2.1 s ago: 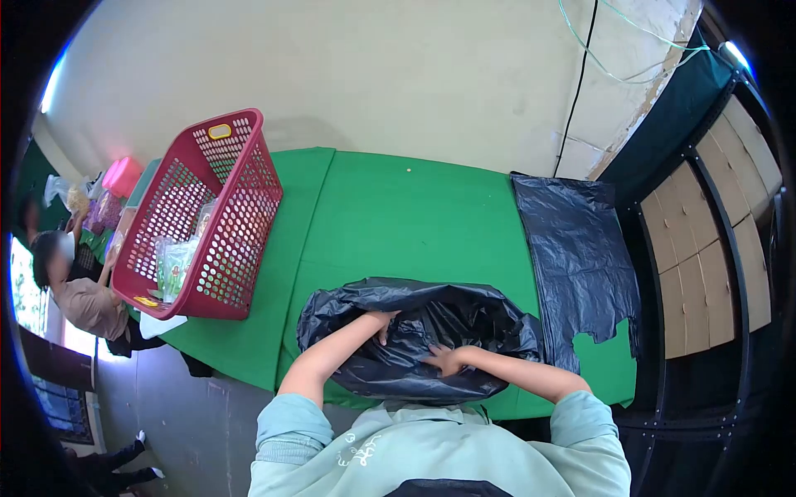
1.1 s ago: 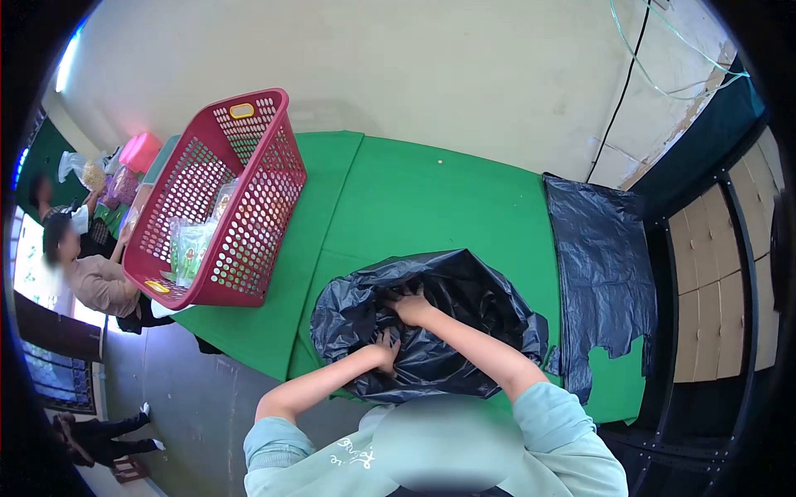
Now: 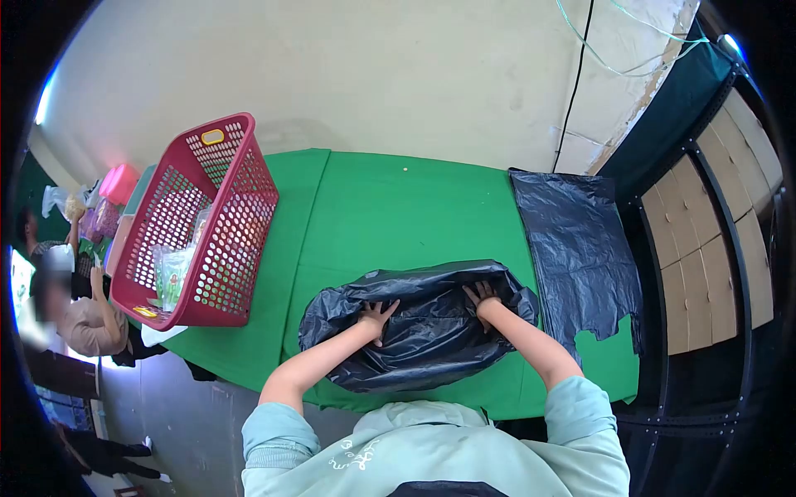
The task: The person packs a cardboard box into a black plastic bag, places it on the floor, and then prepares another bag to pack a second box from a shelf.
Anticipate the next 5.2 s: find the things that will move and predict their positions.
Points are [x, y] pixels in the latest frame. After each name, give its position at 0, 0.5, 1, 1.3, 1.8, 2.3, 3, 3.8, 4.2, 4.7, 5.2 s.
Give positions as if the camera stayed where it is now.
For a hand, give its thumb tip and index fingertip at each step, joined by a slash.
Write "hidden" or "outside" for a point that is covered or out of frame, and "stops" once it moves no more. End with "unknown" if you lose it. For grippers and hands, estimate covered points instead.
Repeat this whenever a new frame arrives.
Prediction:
black plastic bag: [417, 326] [417, 330] [421, 333] [419, 331] [420, 309] stops
cardboard box with round sticker: [755, 267] [755, 267] [755, 267] [755, 267] [755, 267] [755, 267] [757, 268] [700, 339] [650, 334] [463, 387] [449, 369]
left hand: [380, 347]/[397, 300] [435, 362]/[460, 320] [428, 370]/[461, 327] [428, 366]/[447, 322] [456, 357]/[454, 347] [492, 358]/[493, 340] [660, 353]/[660, 345] [688, 303]/[685, 310] [604, 335]/[609, 332] [354, 446]/[379, 422] [338, 403]/[364, 395]
right hand: [483, 332]/[466, 287] [448, 368]/[454, 354] [457, 357]/[451, 348] [444, 358]/[441, 319] [501, 350]/[498, 318] [601, 373]/[603, 350] unknown

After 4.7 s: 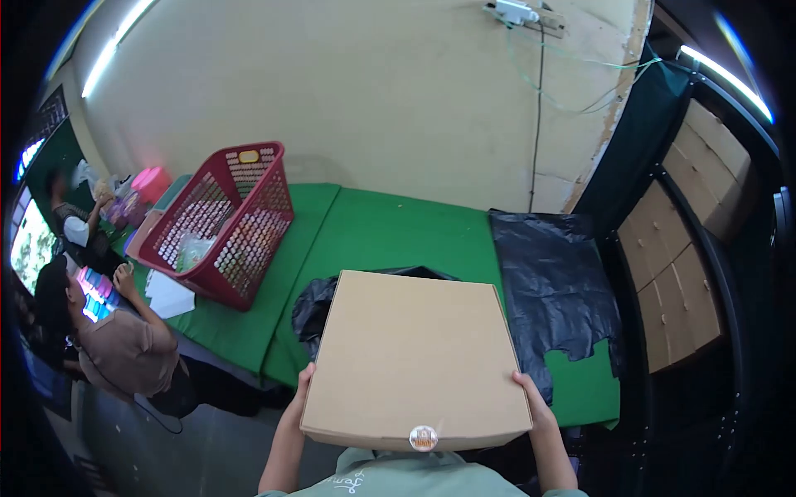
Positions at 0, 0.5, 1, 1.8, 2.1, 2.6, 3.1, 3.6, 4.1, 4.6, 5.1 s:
black plastic bag: [318, 311] [318, 311] [387, 284] [383, 321] [384, 322] [384, 316] [384, 300] [392, 295] [390, 290] [391, 302] [392, 305]
cardboard box with round sticker: [417, 360] [405, 352] [408, 346] [402, 325] [403, 333] [407, 328] [410, 309] [407, 292] [390, 288] [385, 308] [383, 308]
left hand: [308, 363]/[336, 364] [307, 342]/[330, 347] [341, 350]/[346, 345] [340, 390]/[335, 374] [288, 366]/[296, 364] [335, 339]/[348, 334] [401, 379]/[401, 355] [416, 360]/[420, 355] [412, 350]/[422, 340] [404, 366]/[413, 356] [418, 354]/[433, 316]
right hand: [514, 373]/[494, 376] [487, 344]/[467, 353] [477, 333]/[459, 343] [465, 301]/[452, 307] [473, 316]/[457, 322] [479, 304]/[461, 315] [475, 285]/[457, 300] [474, 275]/[455, 283] [460, 273]/[454, 279] [447, 347]/[440, 353] [445, 356]/[443, 355]

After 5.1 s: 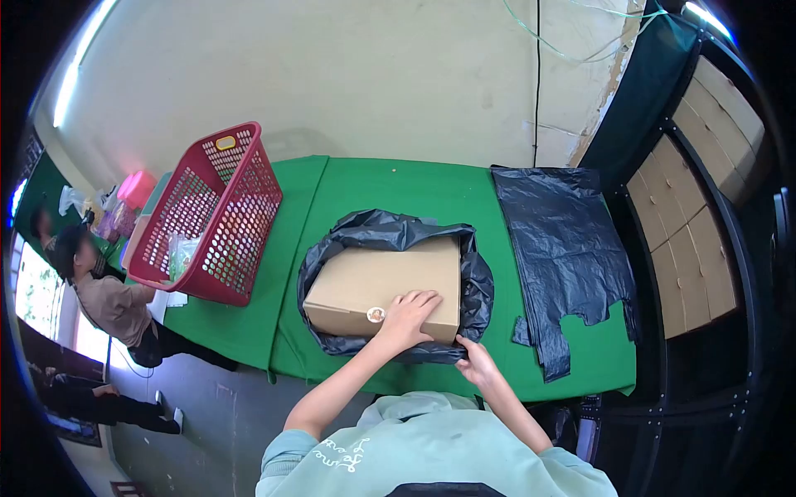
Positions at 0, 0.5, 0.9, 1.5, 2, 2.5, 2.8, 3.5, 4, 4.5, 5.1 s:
black plastic bag: [396, 286] [402, 292] [400, 292] [402, 269] [407, 283] [410, 284] [408, 276] [427, 261] [431, 256] [403, 280] [406, 283]
cardboard box with round sticker: [386, 291] [393, 297] [404, 297] [404, 297] [401, 288] [399, 287] [400, 275] [409, 260] [390, 236] [395, 261] [390, 272]
left hand: [429, 339]/[442, 298] [432, 343]/[447, 309] [385, 260]/[379, 231] [313, 265]/[297, 243] [362, 356]/[347, 351] [356, 357]/[351, 354] [354, 356]/[352, 351] [382, 356]/[370, 344] [387, 350]/[379, 340] [379, 349]/[365, 333] [329, 311]/[322, 313]
right hand: [458, 337]/[455, 336] [459, 352]/[461, 350] [479, 254]/[493, 241] [483, 256]/[489, 250] [427, 322]/[423, 327] [429, 309]/[427, 321] [444, 307]/[439, 315] [494, 270]/[473, 293] [485, 247]/[465, 269] [447, 275]/[445, 287] [500, 227]/[509, 241]

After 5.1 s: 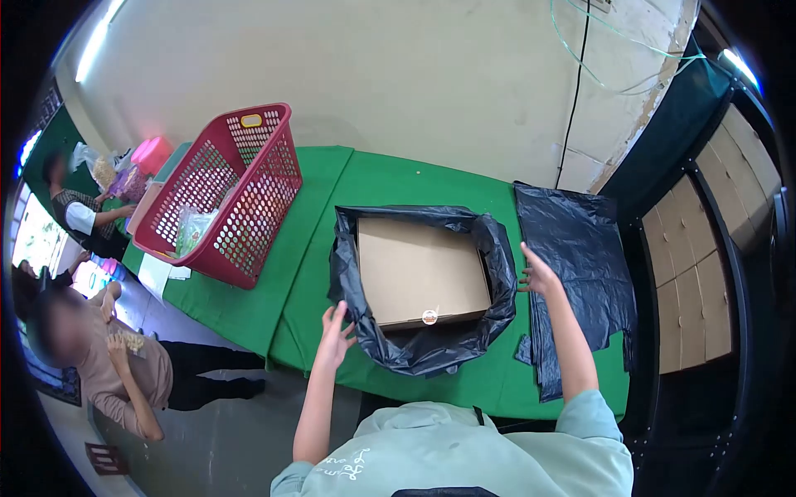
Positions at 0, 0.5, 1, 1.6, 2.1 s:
black plastic bag: [423, 288] [432, 290] [426, 309] [429, 277] [435, 261]
left hand: [343, 308]/[333, 308] [313, 293]/[307, 281] [335, 280]/[323, 266] [302, 264]/[300, 260] [283, 220]/[281, 211]
right hand: [521, 246]/[526, 260] [557, 261]/[564, 260] [478, 251]/[477, 228] [532, 222]/[535, 195] [583, 212]/[587, 210]

